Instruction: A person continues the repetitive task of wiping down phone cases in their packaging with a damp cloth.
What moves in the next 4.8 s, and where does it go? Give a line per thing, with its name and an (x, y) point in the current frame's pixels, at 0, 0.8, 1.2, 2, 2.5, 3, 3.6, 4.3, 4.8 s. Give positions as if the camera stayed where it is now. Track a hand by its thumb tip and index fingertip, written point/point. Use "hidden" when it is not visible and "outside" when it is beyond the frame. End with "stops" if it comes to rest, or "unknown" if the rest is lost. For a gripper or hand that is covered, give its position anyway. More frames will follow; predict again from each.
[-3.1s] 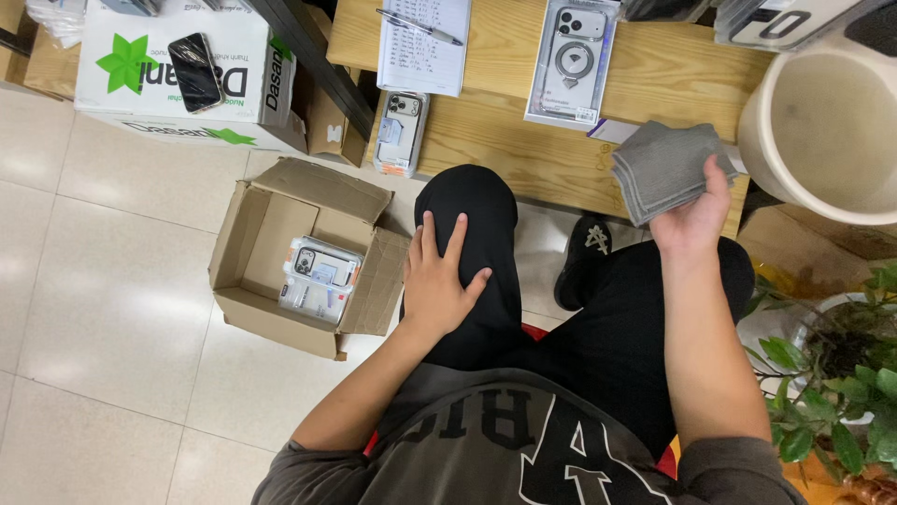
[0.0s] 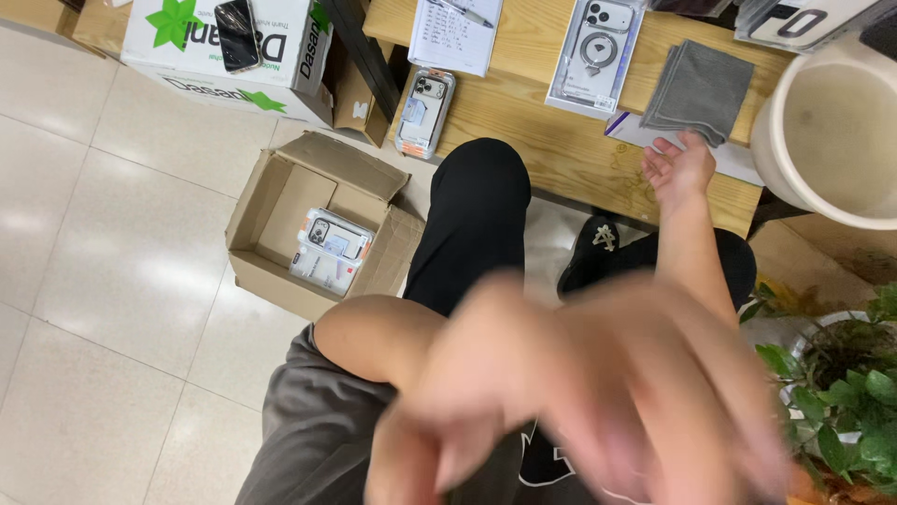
ballpoint pen: (461, 11) (461, 11) (461, 11) (519, 99) (548, 259) (535, 253) (631, 341) (599, 392) (615, 400)
lined notebook with handwritten list: (454, 34) (454, 34) (454, 34) (454, 34) (455, 25) (466, 97) (576, 248) (520, 259) (525, 276)
right hand: (685, 137)/(678, 137) (621, 129)/(620, 125) (501, 79)/(498, 59) (543, 122)/(535, 118) (570, 270)/(574, 263) (557, 258)/(553, 255) (599, 305)/(622, 355) (604, 355)/(584, 400) (629, 399)/(667, 364)

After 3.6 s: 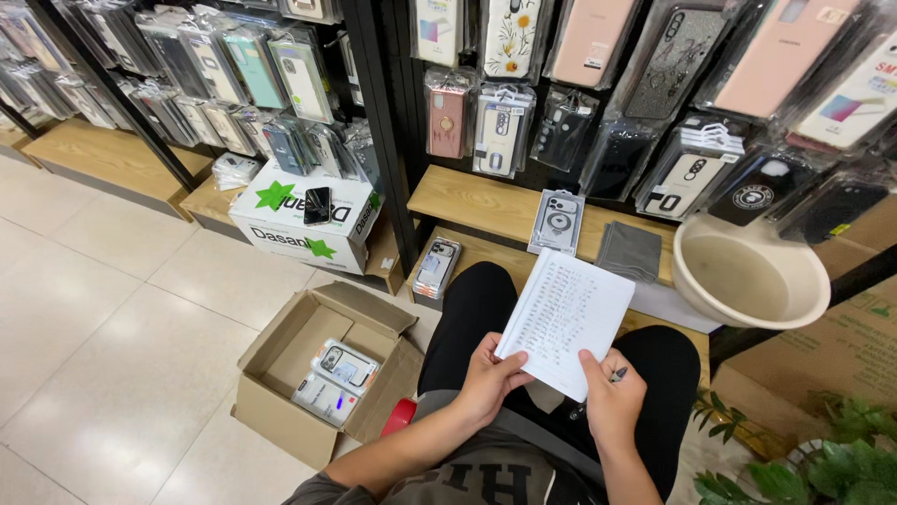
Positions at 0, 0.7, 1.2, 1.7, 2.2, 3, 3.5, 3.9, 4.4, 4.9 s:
ballpoint pen: (614, 377) (599, 443) (612, 438) (575, 438) (578, 478) (565, 472) (566, 470) (565, 473) (570, 474) (580, 472)
lined notebook with handwritten list: (565, 323) (523, 339) (528, 345) (550, 377) (543, 362) (558, 359) stops
left hand: (524, 360)/(514, 354) (498, 351)/(518, 336) (506, 360)/(525, 340) (523, 384)/(539, 370) (512, 368)/(533, 358) (519, 392)/(531, 361) stops
right hand: (587, 360)/(611, 398) (600, 414)/(589, 460) (625, 441)/(648, 406) (600, 449)/(545, 423) (526, 448)/(534, 447) (528, 434)/(533, 449) (529, 433)/(532, 449) (530, 433)/(535, 454) (533, 431)/(540, 457) (543, 429)/(549, 459)

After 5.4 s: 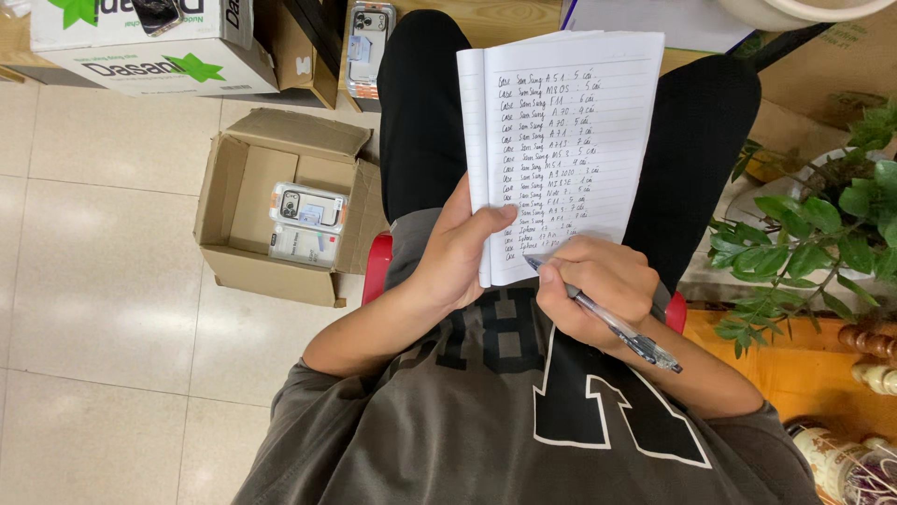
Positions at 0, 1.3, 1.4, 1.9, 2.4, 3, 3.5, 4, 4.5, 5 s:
ballpoint pen: (604, 314) (613, 311) (612, 315) (618, 314) (623, 313) (629, 309) (636, 311) (638, 310) (649, 310) (650, 312)
lined notebook with handwritten list: (559, 157) (553, 157) (552, 158) (551, 158) (551, 160) (544, 158) stops
right hand: (545, 260)/(556, 292) (554, 257)/(567, 297) (555, 256)/(568, 298) (558, 255)/(575, 300) (566, 255)/(583, 299) (567, 252)/(586, 298) (568, 254)/(591, 300) (573, 253)/(592, 298) (578, 254)/(600, 300) (580, 253)/(599, 299)

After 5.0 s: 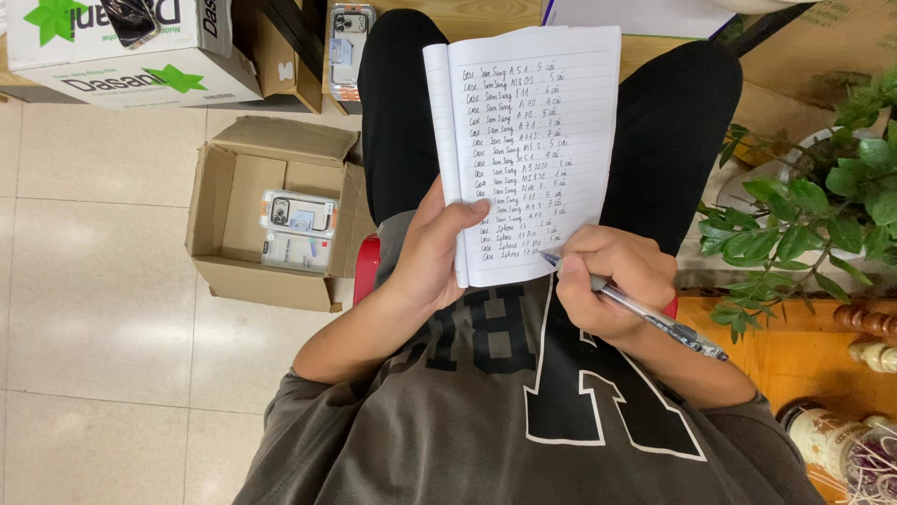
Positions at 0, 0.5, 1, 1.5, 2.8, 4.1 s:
ballpoint pen: (635, 306) (646, 300) (638, 300) (642, 302) (654, 299) (609, 196)
lined notebook with handwritten list: (523, 153) (521, 153) (520, 155) (520, 155) (517, 156) (492, 138)
left hand: (480, 206)/(493, 171) (477, 204)/(491, 167) (475, 205)/(490, 169) (475, 206)/(490, 170) (470, 204)/(486, 168) (467, 170)/(472, 132)
right hand: (563, 250)/(584, 294) (573, 248)/(592, 291) (566, 249)/(585, 291) (571, 250)/(591, 293) (583, 248)/(604, 290) (554, 174)/(577, 133)

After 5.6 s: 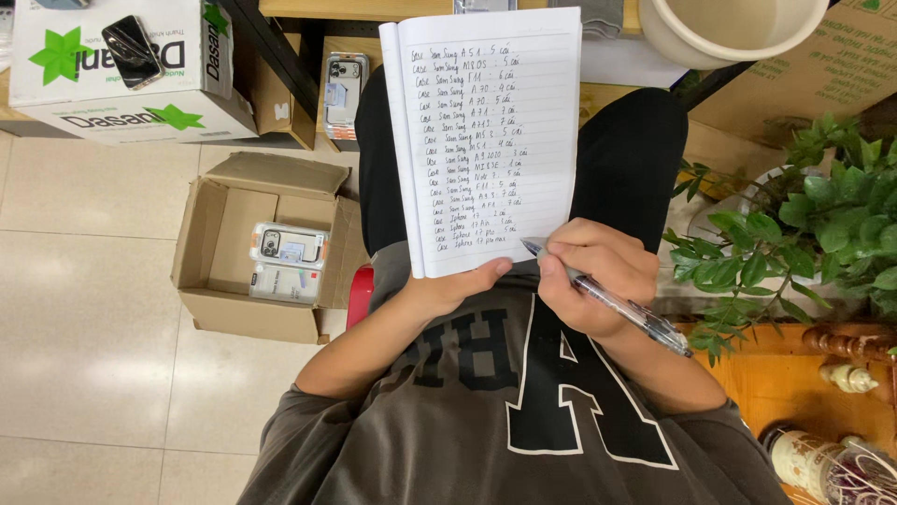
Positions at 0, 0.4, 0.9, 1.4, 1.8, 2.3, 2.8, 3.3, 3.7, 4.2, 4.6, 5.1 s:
ballpoint pen: (607, 297) (600, 304) (608, 305) (607, 305) (613, 305) (613, 301) (619, 298) (568, 185) (567, 130) (563, 88) (495, 66) (426, 30)
lined notebook with handwritten list: (484, 142) (491, 144) (492, 146) (489, 146) (490, 145) (494, 148) (496, 147) (510, 146) (493, 124) (501, 117) (495, 125) (455, 72)
left hand: (509, 263)/(503, 220) (510, 269)/(506, 226) (513, 269)/(509, 229) (514, 268)/(508, 228) (512, 268)/(508, 226) (512, 270)/(506, 227) (514, 266)/(508, 222) (523, 254)/(506, 202) (511, 226)/(498, 170) (474, 137)/(442, 91) (479, 137)/(486, 113) (436, 63)/(432, 57)
right hand: (545, 253)/(552, 270) (540, 255)/(547, 271) (551, 254)/(557, 275) (551, 252)/(556, 278) (555, 248)/(561, 279) (559, 251)/(565, 278) (563, 246)/(569, 277) (538, 147)/(550, 134) (524, 115)/(535, 89) (539, 62)/(560, 30) (494, 71)/(471, 30) (512, 55)/(521, 8)

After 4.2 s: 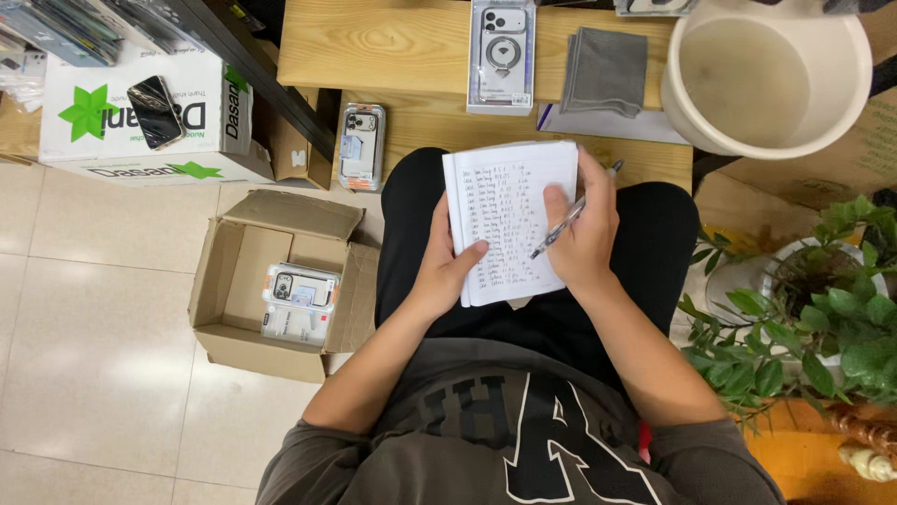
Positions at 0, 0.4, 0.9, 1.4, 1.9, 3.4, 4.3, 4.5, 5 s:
ballpoint pen: (575, 212) (506, 176) (439, 126) (376, 38) (392, 26) (394, 43) stops
lined notebook with handwritten list: (512, 222) (505, 222) (468, 160) (386, 61) (384, 49) stops
pair of white boxed phone cases: (502, 55) (502, 55) (502, 55) (502, 55) (495, 71) (423, 152) (389, 186) (396, 191) (440, 206)
left hand: (482, 247)/(452, 192) (489, 236)/(497, 211) (449, 158)/(445, 153) (385, 46)/(379, 38) (395, 67)/(384, 41) (409, 135)/(383, 120) (402, 140)/(428, 155) (406, 151)/(430, 162) (428, 172)/(440, 152)
right hand: (550, 193)/(573, 160) (505, 180)/(483, 145) (526, 159)/(536, 117) (532, 145)/(538, 137) (520, 105)/(523, 105) (576, 159)/(564, 146) (584, 154)/(591, 167) (589, 150)/(593, 164) (612, 151)/(610, 148)

